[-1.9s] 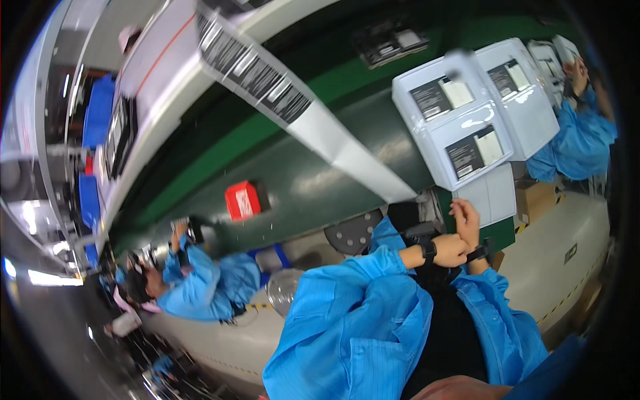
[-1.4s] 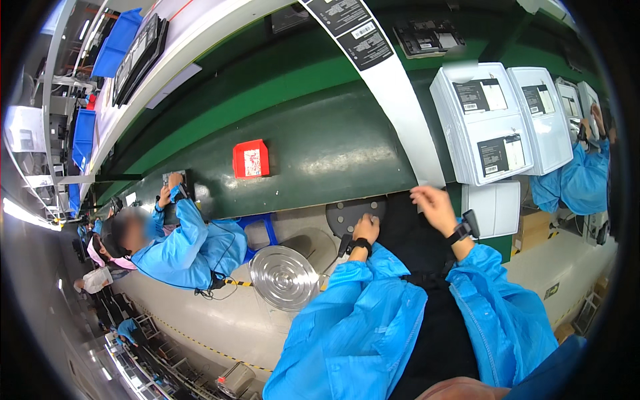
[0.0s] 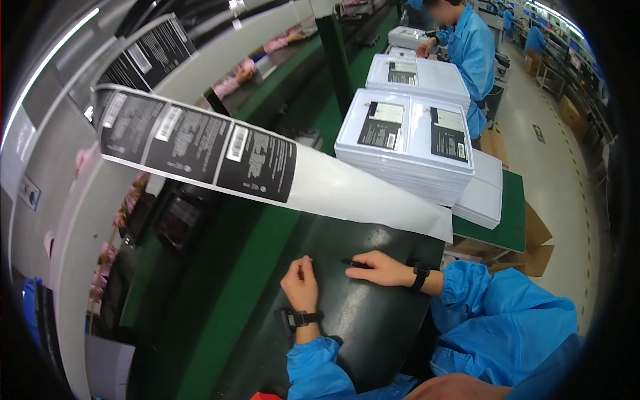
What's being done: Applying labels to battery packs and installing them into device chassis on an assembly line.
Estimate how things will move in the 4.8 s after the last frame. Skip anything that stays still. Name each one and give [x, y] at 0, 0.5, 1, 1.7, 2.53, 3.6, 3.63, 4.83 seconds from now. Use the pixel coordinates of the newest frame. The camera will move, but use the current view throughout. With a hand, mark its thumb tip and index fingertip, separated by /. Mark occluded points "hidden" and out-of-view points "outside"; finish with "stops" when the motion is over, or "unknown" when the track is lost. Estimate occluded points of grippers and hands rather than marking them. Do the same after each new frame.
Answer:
black tweezers: [359, 265] [346, 280] hidden hidden [581, 275] [305, 164] [301, 166] [430, 252]
device chassis with battery: [303, 139] [303, 139] [303, 139] [303, 139] [303, 139] [269, 199] [267, 201] [364, 333]
left hand: [305, 258]/[308, 261] [301, 257]/[303, 260] [310, 256]/[311, 258] [302, 260]/[304, 263] [304, 262]/[305, 264] [286, 235]/[255, 231] [286, 236]/[255, 234] [332, 336]/[320, 333]
right hand: [347, 274]/[359, 277] [336, 284]/[330, 278] outside/[522, 364] [559, 318]/[564, 301] [556, 293]/[548, 278] [299, 168]/[305, 157] [299, 169]/[304, 158] [429, 247]/[419, 265]

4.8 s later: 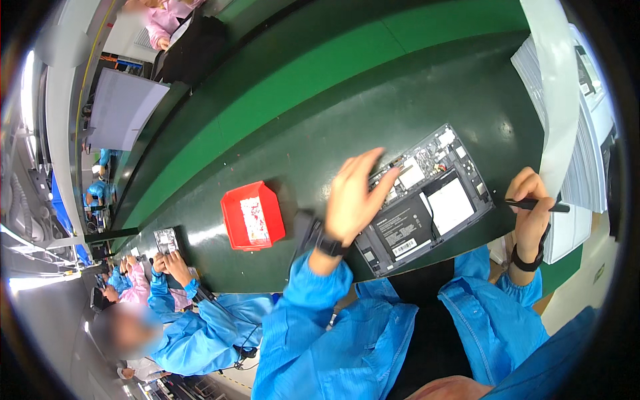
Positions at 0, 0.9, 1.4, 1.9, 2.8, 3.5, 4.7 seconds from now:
black tweezers: [536, 205] [455, 209] [455, 209] [453, 213] [461, 207] [465, 202] [462, 200]
device chassis with battery: [420, 202] [428, 232] [431, 230] [434, 232] [418, 234] [427, 237] [429, 236]
left hand: [386, 173]/[379, 159] [415, 213]/[419, 203] [415, 213]/[419, 204] [414, 214]/[420, 202] [259, 232]/[252, 231] [417, 212]/[418, 202] [416, 217]/[425, 203]
right hand: [544, 201]/[515, 201] [438, 219]/[442, 203] [436, 218]/[442, 205] [434, 220]/[437, 208] [450, 212]/[451, 203] [448, 208]/[446, 200] [445, 205]/[444, 197]

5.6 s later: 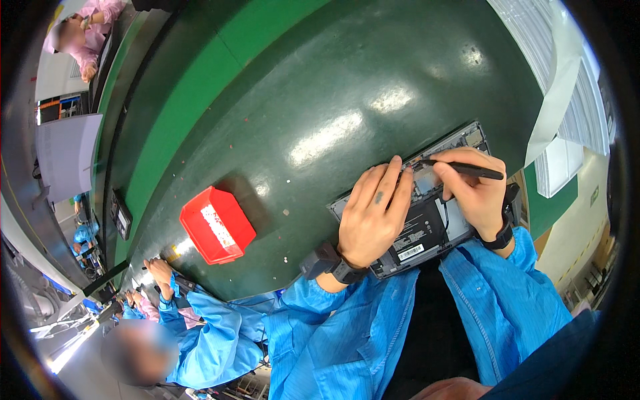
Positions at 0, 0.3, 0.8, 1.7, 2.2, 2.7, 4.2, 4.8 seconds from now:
black tweezers: [464, 168] [462, 169] [511, 191] [475, 71] stops
device chassis with battery: [422, 203] [424, 201] [415, 198] [229, 13] [238, 1] stops
left hand: [403, 191]/[409, 171] [402, 190]/[409, 170] [356, 243]/[345, 221] [201, 34]/[193, 38] unknown
right hand: [433, 173]/[432, 161] [437, 166]/[435, 157] [495, 191]/[496, 178] [487, 216]/[485, 184] unknown

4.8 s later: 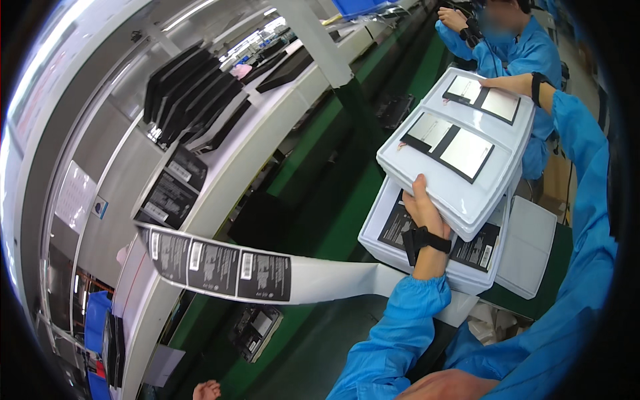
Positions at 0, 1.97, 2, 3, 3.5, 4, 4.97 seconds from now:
black tweezers: [374, 327] [374, 327] [374, 327] [433, 324] [444, 320] hidden hidden
device chassis without battery: [396, 112] hidden hidden hidden hidden hidden [374, 138]
stack of white trays with unlabeled batteries: [462, 140] [373, 386] [370, 388] [389, 329] [393, 322] [398, 311] [398, 311]
left hand: [413, 179]/[417, 176] outside outside [315, 330]/[324, 319] [317, 319]/[327, 308] [299, 267]/[302, 263] [381, 166]/[365, 152]
right hand: [478, 85]/[481, 97] [400, 328]/[399, 318] [386, 324]/[384, 312] [436, 328]/[435, 321] [440, 317]/[438, 313] [439, 318]/[439, 315] [438, 335]/[439, 319]

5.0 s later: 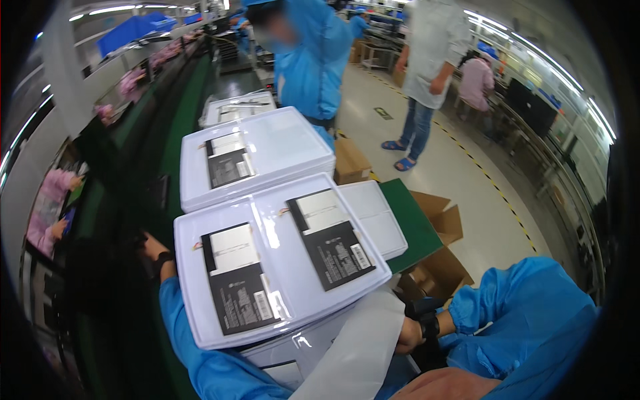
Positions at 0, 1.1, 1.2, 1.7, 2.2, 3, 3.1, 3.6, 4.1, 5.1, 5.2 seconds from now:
black tweezers: hidden hidden hidden [429, 380] outside outside outside outside outside hidden hidden
device chassis without battery: [155, 203] [111, 323] [121, 357] outside outside outside outside outside outside [256, 143] [255, 144]
left hand: [173, 232]/[150, 223] [125, 387]/[122, 382] outside outside outside outside outside outside unknown
right hand: [378, 349]/[363, 338] [360, 342]/[352, 336] [368, 340]/[360, 334] [437, 378]/[419, 382] outside outside outside [410, 399]/[403, 393] outside [272, 131]/[274, 127] [271, 132]/[276, 127]

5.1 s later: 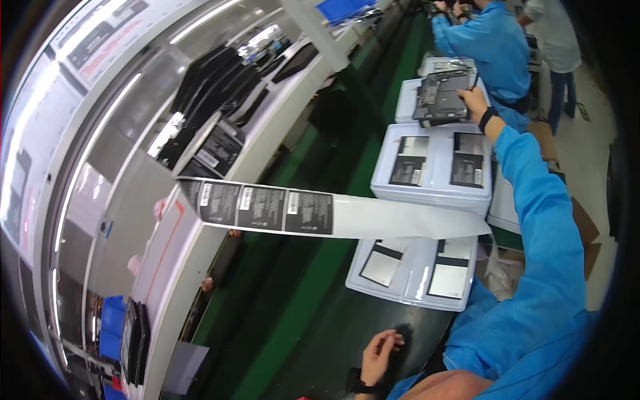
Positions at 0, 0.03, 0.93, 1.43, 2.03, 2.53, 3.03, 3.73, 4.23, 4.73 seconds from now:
black tweezers: hidden hidden [512, 172] [467, 265] [447, 293] [361, 345] [342, 371] [342, 371] hidden hidden
stack of white trays with unlabeled batteries: [413, 268] [413, 268] [413, 268] [413, 268] [408, 271] [393, 277] [393, 277] [397, 270] [360, 341] [373, 347]
long strip of black battery labels: [333, 215] [333, 215] [333, 215] [333, 215] [333, 215] [333, 215] [341, 224] [360, 206] [315, 272] [363, 278]
left hand: [389, 338]/[392, 330] [390, 340]/[393, 333] outside/[266, 386] [300, 372]/[277, 340] [350, 267]/[349, 260] [355, 339]/[364, 333] [400, 328]/[369, 320] [394, 295]/[374, 295] [350, 371]/[330, 370] [318, 274]/[329, 258]
right hand: [454, 91]/[457, 89] [455, 92]/[460, 89] [496, 178]/[505, 178] [461, 265]/[463, 262] [445, 291]/[442, 292] [393, 343]/[385, 333] [430, 241]/[428, 230] [449, 227]/[442, 224] [423, 304]/[431, 296] [478, 294]/[486, 290]

